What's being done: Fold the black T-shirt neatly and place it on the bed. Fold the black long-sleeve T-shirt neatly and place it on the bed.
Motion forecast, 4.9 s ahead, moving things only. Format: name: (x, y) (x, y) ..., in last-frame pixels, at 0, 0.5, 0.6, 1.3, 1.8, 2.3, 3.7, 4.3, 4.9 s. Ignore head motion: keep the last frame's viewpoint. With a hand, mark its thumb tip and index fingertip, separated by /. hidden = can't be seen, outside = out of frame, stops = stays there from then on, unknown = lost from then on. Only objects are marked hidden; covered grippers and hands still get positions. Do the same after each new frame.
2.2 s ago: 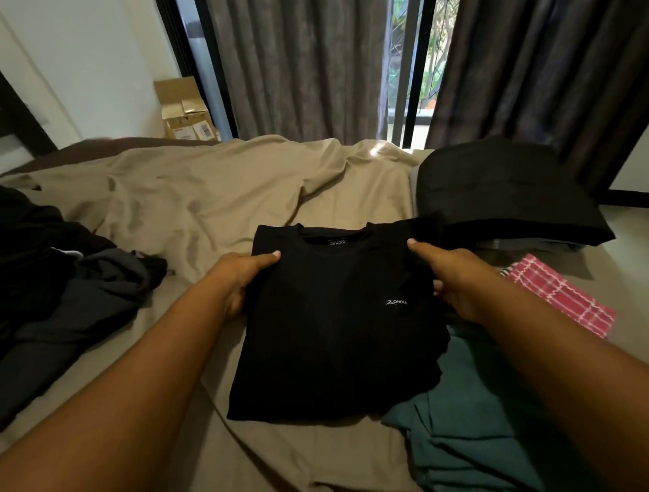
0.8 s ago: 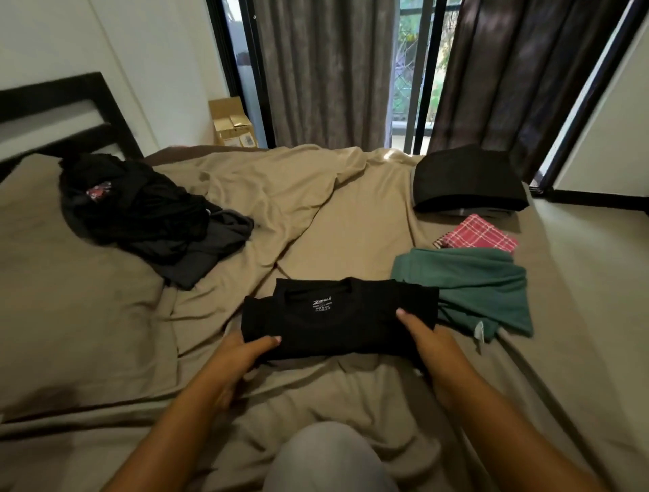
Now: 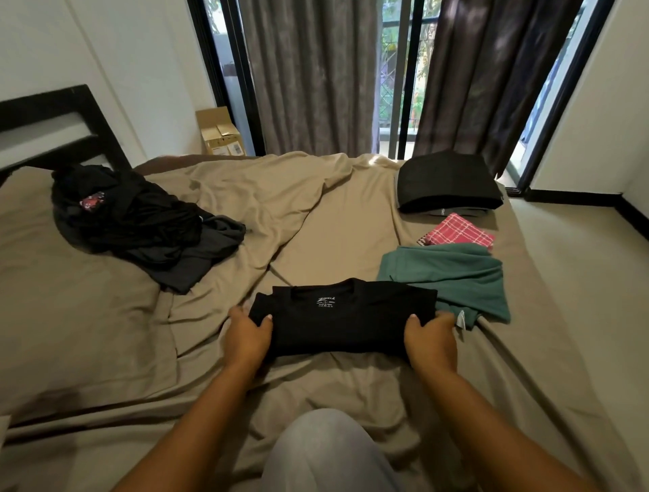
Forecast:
black T-shirt with white neck label: (343, 319) (340, 328) (341, 329) (324, 333) (321, 330) (403, 272) (436, 280) stops
left hand: (267, 316)/(245, 312) (309, 320)/(302, 296) (309, 319)/(299, 293) (292, 316)/(284, 304) (282, 314)/(280, 304) (372, 239)/(363, 229) (308, 304)/(295, 264) (188, 292)/(167, 270) (171, 232)/(168, 228)
right hand: (414, 316)/(435, 315) (348, 328)/(356, 297) (350, 328)/(360, 297) (376, 313)/(409, 312) (370, 311)/(373, 313) (487, 270)/(486, 272) (315, 275)/(337, 255) (201, 289)/(213, 284) (251, 281)/(233, 284)

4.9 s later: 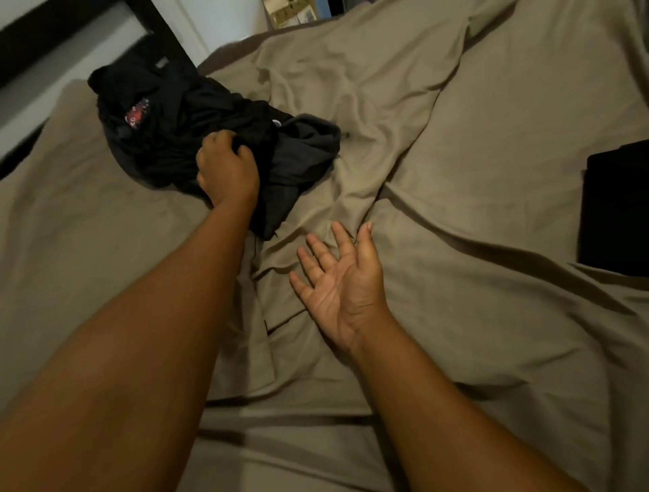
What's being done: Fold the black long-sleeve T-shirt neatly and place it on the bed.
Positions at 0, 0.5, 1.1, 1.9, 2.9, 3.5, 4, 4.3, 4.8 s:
long black garment with red logo and white drawstring: (193, 132) (282, 215) hidden hidden hidden hidden hidden hidden hidden
left hand: (237, 148)/(233, 142) (335, 344)/(349, 331) unknown
right hand: (363, 223)/(332, 224) (355, 248)/(314, 258) unknown

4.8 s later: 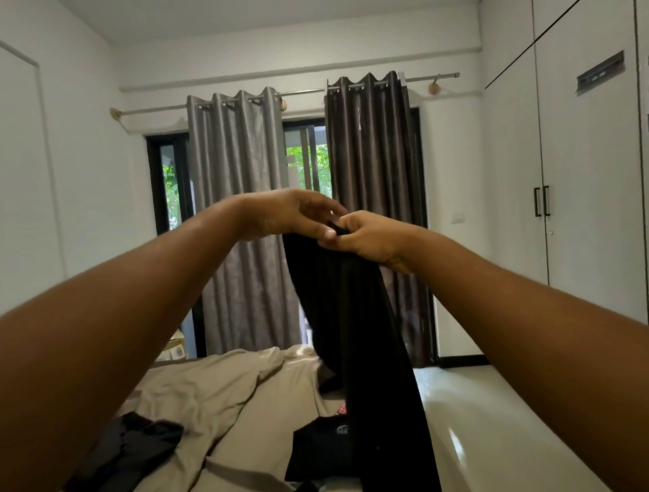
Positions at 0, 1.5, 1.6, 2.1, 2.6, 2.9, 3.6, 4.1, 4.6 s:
long black garment with red logo and white drawstring: (370, 355) (285, 362) (290, 373) (321, 359) (300, 363) (299, 352) (294, 346) (297, 372) (272, 465)
left hand: (334, 245)/(344, 224) (236, 181)/(243, 179) (259, 193)/(268, 190) (268, 184)/(282, 184) (240, 184)/(256, 181) (236, 182)/(252, 179) (212, 155)/(232, 150) (108, 257)/(130, 247) (113, 354)/(125, 344)
right hand: (321, 241)/(321, 248) (318, 334)/(328, 324) (305, 304)/(318, 298) (316, 316)/(326, 316) (324, 309)/(318, 317) (317, 289)/(317, 313) (340, 382)/(347, 388) (389, 338)/(403, 363) outside/(359, 484)

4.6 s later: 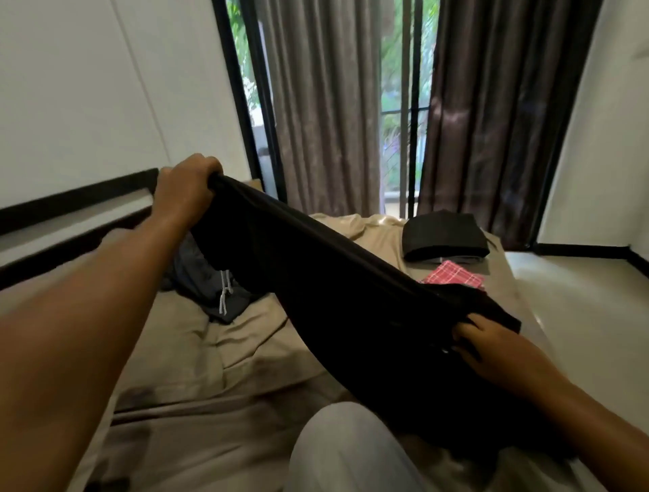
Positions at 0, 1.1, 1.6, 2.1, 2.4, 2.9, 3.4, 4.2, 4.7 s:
long black garment with red logo and white drawstring: (365, 320) (355, 367) (344, 379) (342, 370) (329, 366) (333, 374) (338, 371) (340, 370) (347, 369)
left hand: (202, 198)/(212, 190) (173, 389)/(185, 369) (234, 345)/(223, 328) (316, 322)/(309, 317) (468, 364)/(465, 351) (449, 366)/(462, 353) (512, 371)/(500, 317) (414, 291)/(414, 283) (424, 296)/(432, 286)
right hand: (450, 368)/(456, 352) (421, 417)/(438, 403) (394, 383)/(398, 357) (391, 384)/(395, 356) (464, 391)/(484, 379) (524, 373)/(529, 361) (539, 325)/(528, 311) (524, 354)/(535, 373) (593, 393)/(599, 375)

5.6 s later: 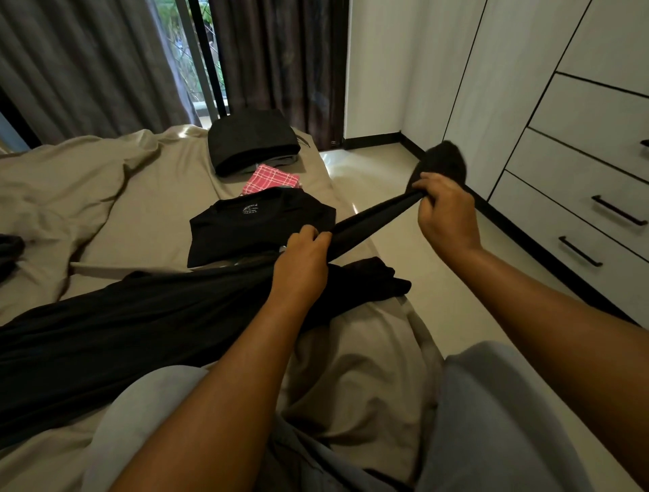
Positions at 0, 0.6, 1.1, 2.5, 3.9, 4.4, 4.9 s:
long black garment with red logo and white drawstring: (172, 325) (159, 326) (164, 324) (171, 323) (159, 326) (124, 336) (119, 346)
left hand: (323, 258)/(330, 235) (314, 315)/(314, 303) (295, 278)/(293, 258) (344, 307)/(327, 266) outside outside outside
right hand: (427, 203)/(417, 190) (320, 310)/(318, 283) (341, 281)/(340, 269) (361, 269)/(379, 253) outside/(24, 337) outside outside/(3, 298)

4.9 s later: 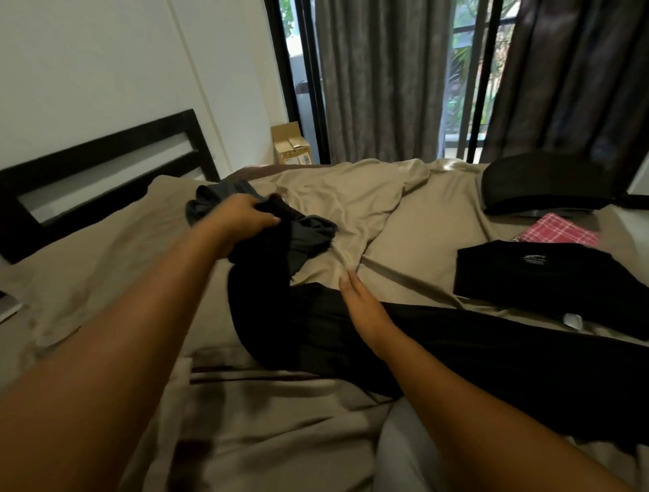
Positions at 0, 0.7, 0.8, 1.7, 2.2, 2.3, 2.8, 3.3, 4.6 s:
long black garment with red logo and white drawstring: (426, 345) (518, 375) (541, 375) (558, 373) (549, 371) (549, 372) (554, 375) (569, 374) (564, 381)
left hand: (278, 218)/(274, 215) (646, 366)/(629, 331) (625, 358)/(621, 336) (441, 321)/(408, 298) (397, 290)/(397, 286) (398, 287)/(403, 283) (425, 249)/(429, 265) (455, 332)/(446, 304) (489, 282)/(489, 261)
right hand: (342, 272)/(349, 269) outside/(638, 345) outside (534, 368)/(542, 332) (536, 371)/(539, 334) (536, 372)/(540, 335) (535, 370)/(537, 335) (530, 371)/(536, 333) (504, 262)/(464, 291)

